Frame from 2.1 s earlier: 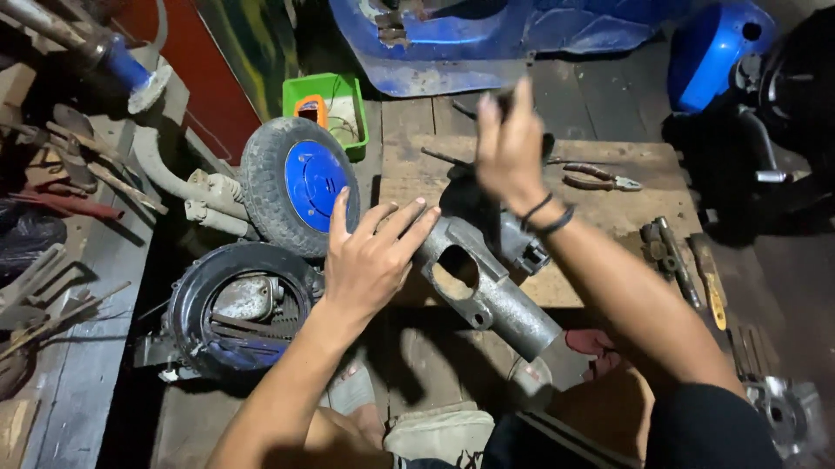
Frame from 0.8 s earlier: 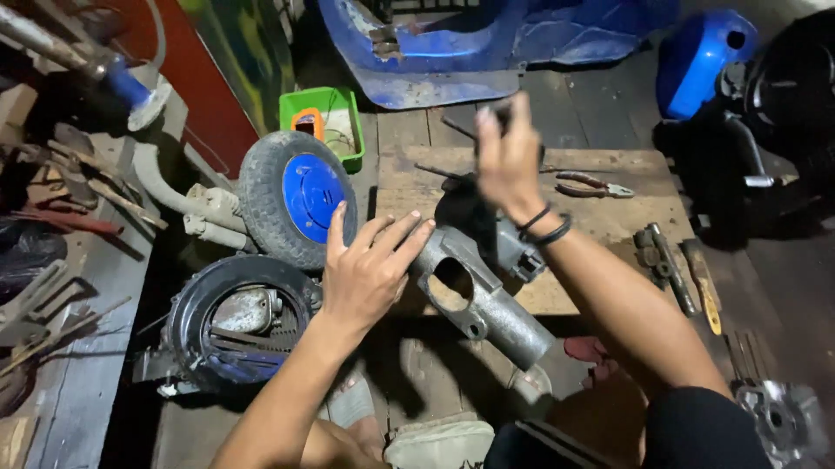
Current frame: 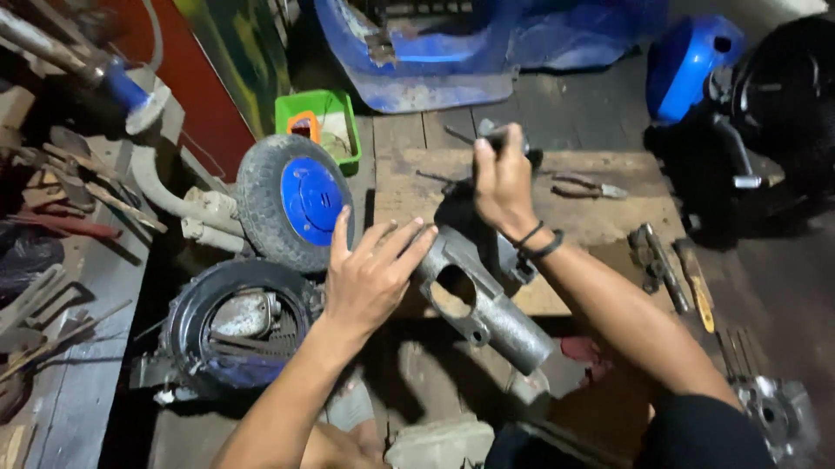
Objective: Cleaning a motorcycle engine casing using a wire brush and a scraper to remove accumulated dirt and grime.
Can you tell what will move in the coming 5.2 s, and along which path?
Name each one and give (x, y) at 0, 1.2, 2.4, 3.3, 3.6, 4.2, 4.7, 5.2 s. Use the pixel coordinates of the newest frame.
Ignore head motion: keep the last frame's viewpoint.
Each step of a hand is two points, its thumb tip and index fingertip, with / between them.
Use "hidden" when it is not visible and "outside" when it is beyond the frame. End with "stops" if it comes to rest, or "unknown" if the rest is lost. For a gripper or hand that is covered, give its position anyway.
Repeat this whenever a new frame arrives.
grey metal engine casing: (465, 242) (475, 228) (460, 195) (439, 189) (453, 188) (480, 200) (482, 226) (473, 265)
red-handled wire brush: (500, 141) (673, 189) (612, 228) (596, 217) (603, 218) (624, 229) (594, 276) (551, 343)
left hand: (411, 247)/(430, 229) (407, 262)/(422, 227) (361, 211)/(382, 161) (358, 213)/(350, 169) (374, 223)/(383, 174) (406, 240)/(423, 184) (388, 260)/(416, 219) (371, 316)/(367, 292)
right hand: (483, 132)/(495, 122) (677, 156)/(679, 162) (595, 233)/(595, 224) (579, 224)/(597, 206) (587, 220)/(598, 229) (607, 231)/(612, 230) (522, 345)/(554, 274) (459, 421)/(446, 411)

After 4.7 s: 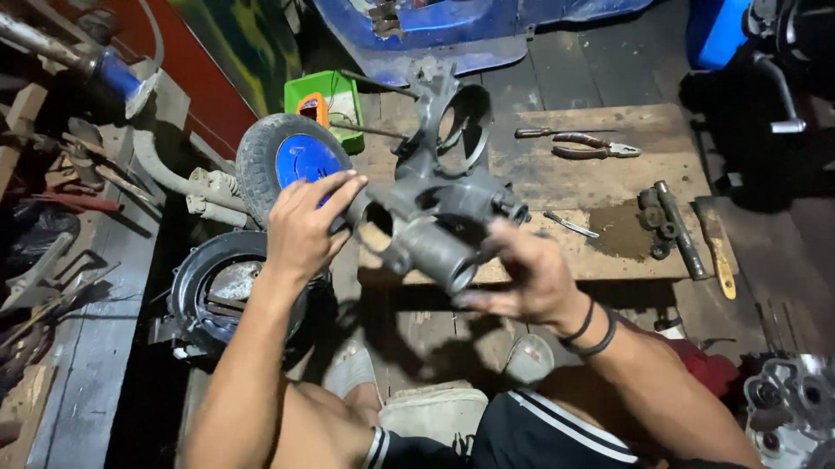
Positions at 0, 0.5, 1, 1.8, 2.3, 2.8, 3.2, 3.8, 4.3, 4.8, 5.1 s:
grey metal engine casing: (437, 185) (420, 223) (414, 235) (419, 196) (409, 197) (421, 198) stops
red-handled wire brush: (555, 232) (488, 298) (519, 261) (562, 198) (568, 214) (528, 222) (511, 233) (519, 231) (474, 253) (508, 235) (483, 241)
left hand: (345, 223)/(361, 180) (325, 276)/(328, 255) (352, 292)/(335, 278) (362, 234)/(323, 198) (361, 241)/(322, 203) (364, 231)/(320, 199) (344, 226)/(325, 206) (363, 255)/(319, 221) stops
right hand: (459, 301)/(480, 225) (384, 370)/(377, 362) (453, 313)/(459, 294) (633, 145)/(646, 140) (647, 178)/(643, 184) (557, 193)/(550, 195) (598, 187)/(600, 177) (574, 185)/(569, 189) (539, 209)/(539, 197) (565, 197)/(568, 191) (539, 210)/(533, 207)

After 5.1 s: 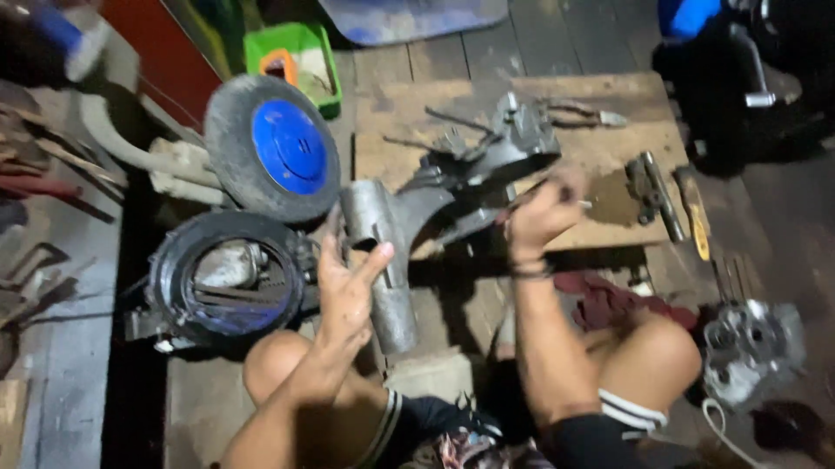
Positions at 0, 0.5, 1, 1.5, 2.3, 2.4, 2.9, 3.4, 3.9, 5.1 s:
red-handled wire brush: (496, 219) (533, 221) (483, 230) (546, 213) (520, 217) (475, 245) (545, 206) (486, 222) (522, 199) (479, 221)
right hand: (554, 187)/(548, 185) (598, 188)/(600, 178) (551, 188)/(544, 183) (589, 180)/(592, 171) (548, 206)/(542, 198) (548, 200)/(541, 193) (609, 174)/(607, 168) (559, 183)/(554, 180) (582, 172)/(578, 174) (552, 175)/(556, 167)

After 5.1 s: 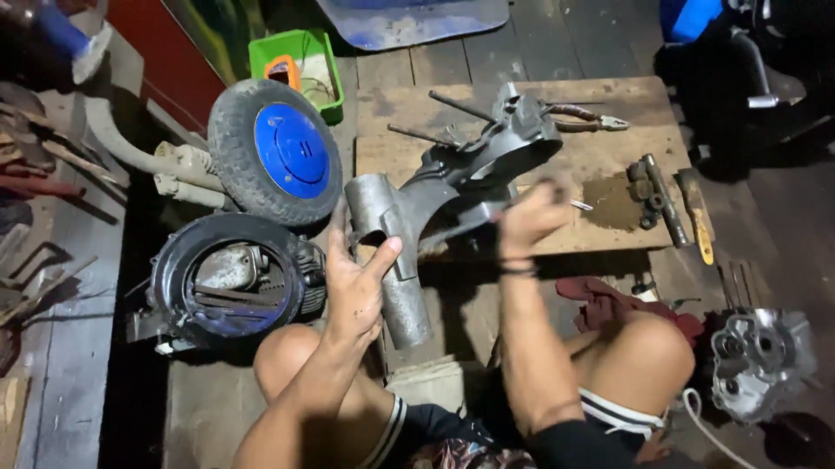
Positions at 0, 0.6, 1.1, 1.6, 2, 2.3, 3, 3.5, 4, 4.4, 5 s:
grey metal engine casing: (446, 177) (449, 181) (449, 176) (455, 175) (454, 175) (453, 172) (458, 168) (461, 167) (468, 162) (468, 144) (476, 138)
red-handled wire brush: (480, 224) (524, 218) (492, 230) (547, 214) (520, 212) (538, 193) (520, 198) (491, 207) (720, 170) (688, 152) (676, 167)
left hand: (395, 240)/(336, 202) (390, 239)/(334, 199) (391, 236)/(334, 194) (395, 235)/(336, 193) (395, 234)/(336, 193) (398, 234)/(338, 192) (400, 227)/(340, 186) (408, 231)/(340, 181) (420, 195)/(367, 150) (424, 142)/(372, 99) (421, 144)/(370, 91)
right hand: (553, 178)/(557, 170) (592, 181)/(592, 177) (554, 196)/(551, 192) (617, 184)/(611, 178) (584, 178)/(579, 176) (602, 166)/(598, 162) (574, 171)/(568, 169) (549, 172)/(545, 173) (824, 134)/outside (749, 117)/(761, 103) (726, 158)/(747, 153)

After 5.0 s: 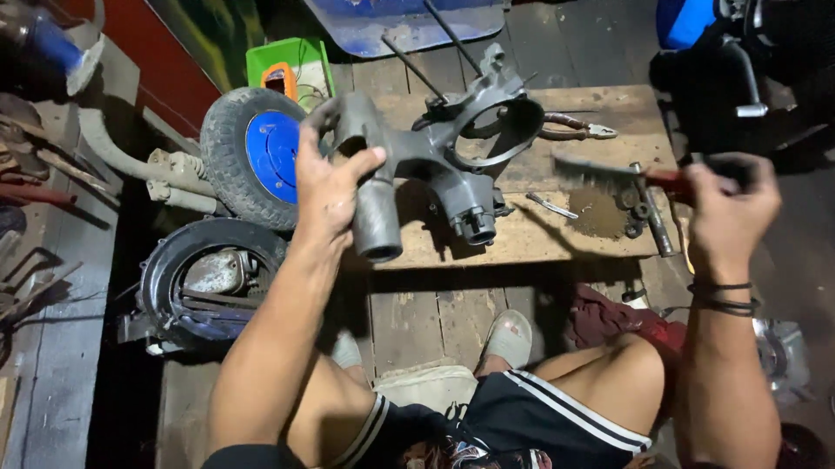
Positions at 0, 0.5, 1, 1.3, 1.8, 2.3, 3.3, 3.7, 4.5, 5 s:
grey metal engine casing: (437, 150) (428, 167) (419, 165) (416, 173) (412, 169) stops
red-handled wire brush: (646, 176) (693, 164) (651, 176) (529, 233) (485, 225) (505, 219) (481, 225) (503, 220) (477, 229) (492, 228)
left hand: (383, 156)/(335, 104) (366, 199)/(325, 146) (344, 191)/(312, 135) (338, 200)/(303, 147) (340, 208)/(307, 152) (337, 207)/(303, 152) (336, 211)/(303, 156) (332, 210)/(300, 155) (329, 202)/(295, 155) (333, 199)/(297, 155)
right hand: (693, 168)/(712, 164) (740, 187)/(710, 198) (632, 218)/(645, 197) (550, 231)/(559, 236) (504, 225)/(510, 235) (525, 219)/(528, 226) (508, 224)/(516, 233) (518, 221)/(522, 223) (509, 225)/(509, 225) (512, 230)/(514, 239)

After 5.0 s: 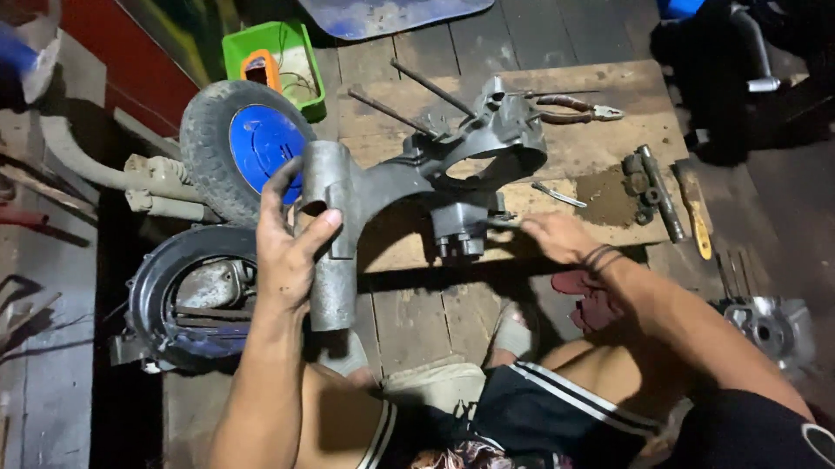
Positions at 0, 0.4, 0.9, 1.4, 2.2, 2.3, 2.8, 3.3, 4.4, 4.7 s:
grey metal engine casing: (423, 172) (427, 181) (427, 179) (423, 169) (415, 214) (413, 218) (395, 235) (388, 240) (389, 150) (380, 144)
red-handled wire brush: (502, 223) (513, 234) (479, 225) (505, 195) (616, 182) (619, 179) (600, 179) (474, 156) (420, 150) (409, 121)
left hand: (341, 210)/(298, 162) (339, 212)/(295, 163) (344, 217)/(295, 163) (342, 214)/(294, 161) (330, 268)/(298, 234) (327, 269)/(295, 237) (303, 266)/(291, 260) (298, 267)/(291, 265) (309, 100)/(311, 128) (307, 105)/(311, 136)
right hand: (524, 225)/(525, 233) (533, 228)/(534, 240) (510, 219)/(516, 219) (516, 206)/(530, 211) (625, 198)/(638, 222) (607, 208)/(633, 196) (590, 217)/(609, 222) (476, 189)/(492, 180) (429, 169)/(462, 146) (413, 150)/(447, 130)

